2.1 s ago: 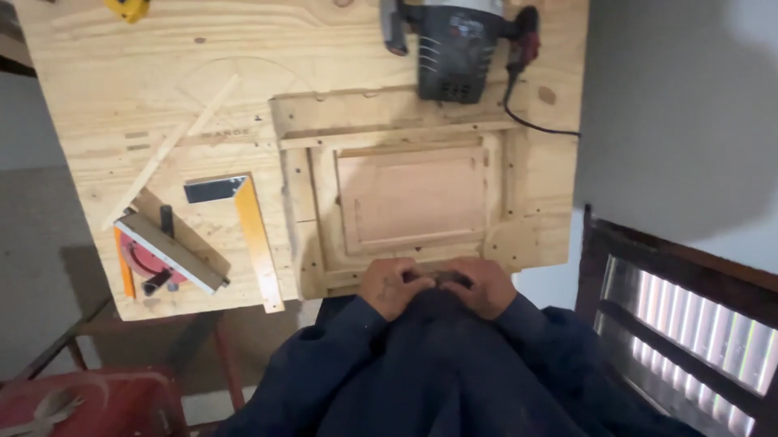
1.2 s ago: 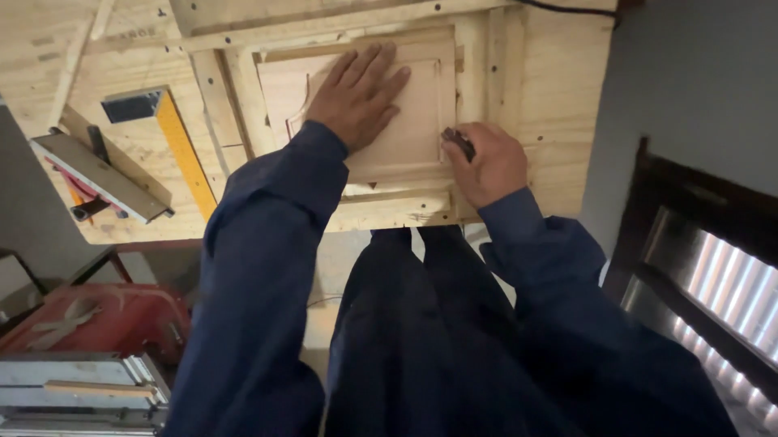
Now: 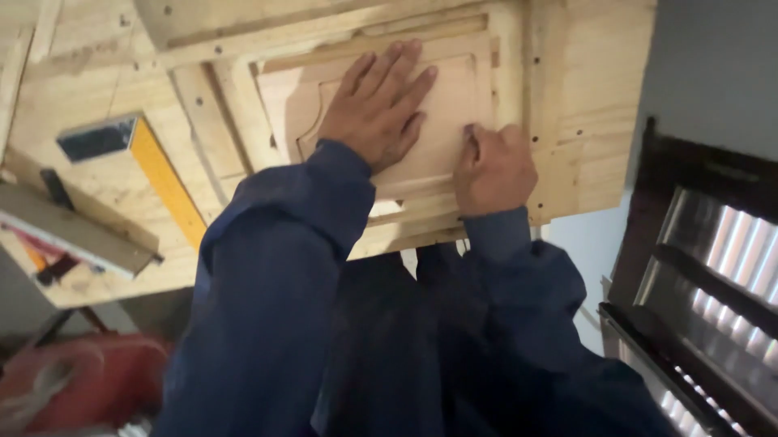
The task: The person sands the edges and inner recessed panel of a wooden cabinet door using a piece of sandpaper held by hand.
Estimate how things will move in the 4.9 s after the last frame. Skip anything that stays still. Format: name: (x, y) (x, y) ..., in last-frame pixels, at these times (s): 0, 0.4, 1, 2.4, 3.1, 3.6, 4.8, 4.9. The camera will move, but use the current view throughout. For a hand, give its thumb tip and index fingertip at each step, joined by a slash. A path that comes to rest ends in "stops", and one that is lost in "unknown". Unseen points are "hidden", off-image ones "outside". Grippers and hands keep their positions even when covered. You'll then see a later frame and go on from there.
small folded dark sandpaper: (470, 137) (469, 132) (461, 102) (462, 105) (461, 97) (460, 82) (467, 159) (464, 132)
right hand: (474, 138)/(471, 128) (474, 131)/(470, 124) (462, 113)/(467, 92) (462, 113)/(469, 91) (472, 110)/(468, 90) (469, 92)/(469, 65) (475, 173)/(473, 149) (480, 148)/(473, 122)

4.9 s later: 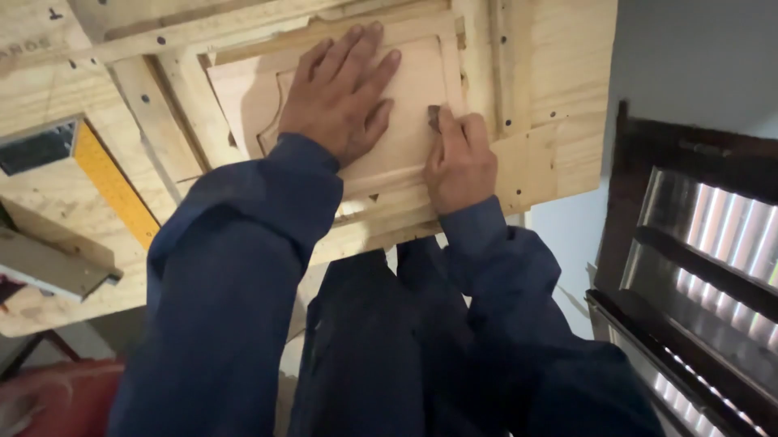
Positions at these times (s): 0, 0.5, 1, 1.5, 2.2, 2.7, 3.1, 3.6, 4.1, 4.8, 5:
small folded dark sandpaper: (434, 118) (489, 184) (466, 149) (469, 146) (466, 159) (460, 86) (460, 85) (457, 50) (461, 56) (457, 44) (460, 69)
right hand: (451, 135)/(442, 107) (494, 181)/(513, 170) (454, 144)/(466, 160) (450, 137)/(461, 143) (453, 144)/(455, 144) (445, 72)/(451, 76) (445, 72)/(450, 73) (442, 34)/(442, 38) (440, 34)/(455, 57) (444, 25)/(445, 30) (446, 53)/(447, 56)

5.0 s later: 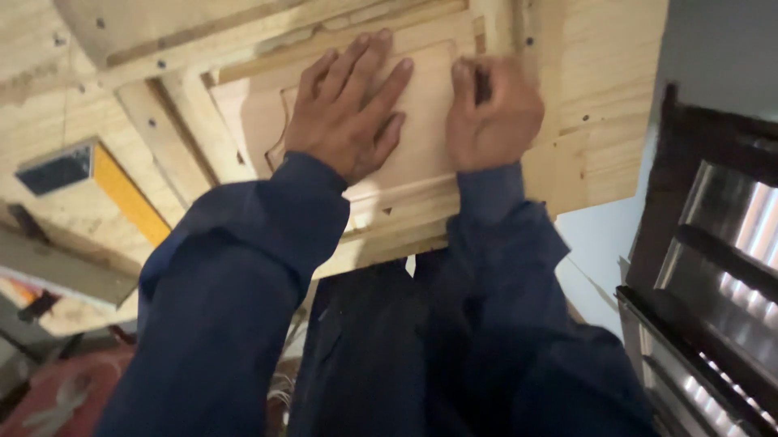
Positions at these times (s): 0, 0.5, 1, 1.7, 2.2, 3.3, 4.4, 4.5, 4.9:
small folded dark sandpaper: (480, 83) (483, 85) (419, 50) (406, 52) (316, 74) (297, 98) (407, 62) (348, 82) (408, 43)
left hand: (402, 108)/(410, 64) (402, 108)/(410, 61) (413, 121)/(398, 94) (326, 188)/(314, 161) (313, 189)/(306, 154) (318, 189)/(306, 152) (321, 185)/(310, 151) stops
right hand: (464, 66)/(465, 67) (466, 66)/(466, 69) (396, 37)/(421, 48) (386, 44)/(409, 43) (294, 74)/(314, 74) (291, 85)/(298, 94) (398, 48)/(406, 54) (333, 72)/(352, 70) (397, 47)/(410, 44)

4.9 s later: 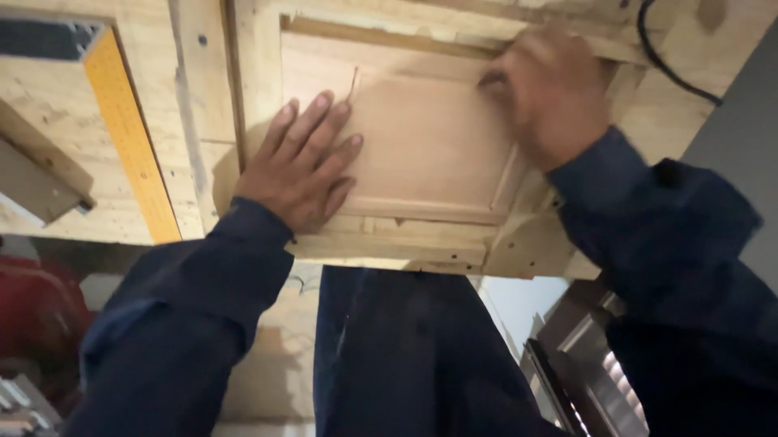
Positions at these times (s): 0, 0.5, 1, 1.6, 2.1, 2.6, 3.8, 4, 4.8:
small folded dark sandpaper: (491, 81) (502, 92) (486, 96) (359, 76) (354, 82) (349, 84) (424, 86) (394, 84) (398, 208)
left hand: (356, 180)/(358, 140) (353, 179)/(356, 135) (356, 178)/(361, 137) (348, 175)/(355, 134) (351, 177)/(358, 134) (350, 176)/(357, 134) (353, 179)/(355, 138) (351, 177)/(354, 138) (354, 183)/(344, 149)
right hand: (480, 80)/(491, 83) (497, 78)/(501, 82) (495, 84)/(485, 88) (352, 55)/(357, 73) (349, 61)/(353, 77) (340, 72)/(349, 78) (419, 71)/(413, 71) (385, 70)/(405, 81) (395, 194)/(393, 168)

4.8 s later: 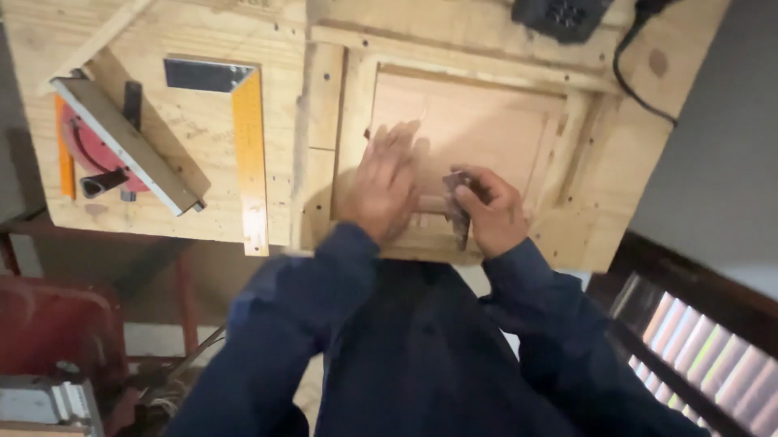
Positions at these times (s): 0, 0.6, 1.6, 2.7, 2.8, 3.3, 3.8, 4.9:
small folded dark sandpaper: (458, 200) (414, 206) (410, 131) (406, 130) (406, 130) hidden hidden hidden
left hand: (427, 181)/(421, 156) (427, 193)/(417, 177) (405, 143)/(409, 132) (419, 128)/(423, 132) (389, 138)/(403, 131) (412, 135)/(418, 131) (420, 121)/(428, 106) (412, 127)/(423, 119)
right hand: (456, 190)/(452, 171) (421, 199)/(427, 195) (487, 118)/(484, 103) (480, 125)/(483, 104) (484, 125)/(488, 104) (480, 126)/(481, 105) (480, 123)/(482, 104) (479, 129)/(480, 104)

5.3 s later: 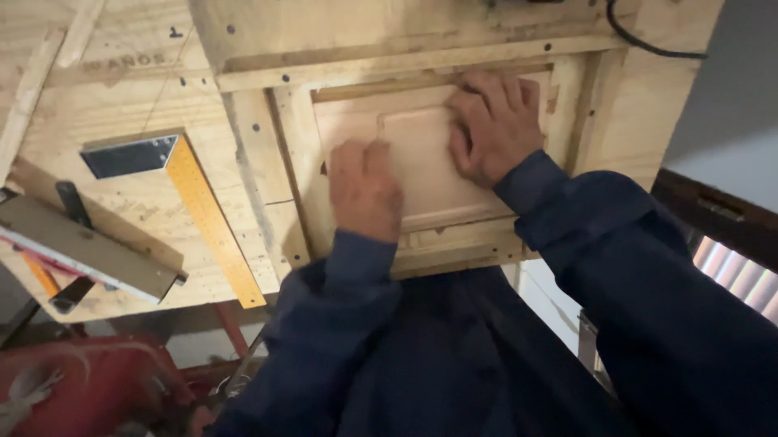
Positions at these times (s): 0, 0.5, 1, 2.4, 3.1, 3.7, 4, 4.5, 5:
small folded dark sandpaper: hidden hidden (368, 151) (370, 139) (366, 139) (381, 103) (375, 113) (366, 129) (363, 135)
left hand: (377, 164)/(383, 149) (375, 144)/(372, 135) (366, 152)/(368, 150) (374, 132)/(369, 140) (373, 136)/(369, 145) (378, 112)/(374, 114) (361, 124)/(369, 115) (372, 121)/(369, 131) (376, 123)/(367, 140)

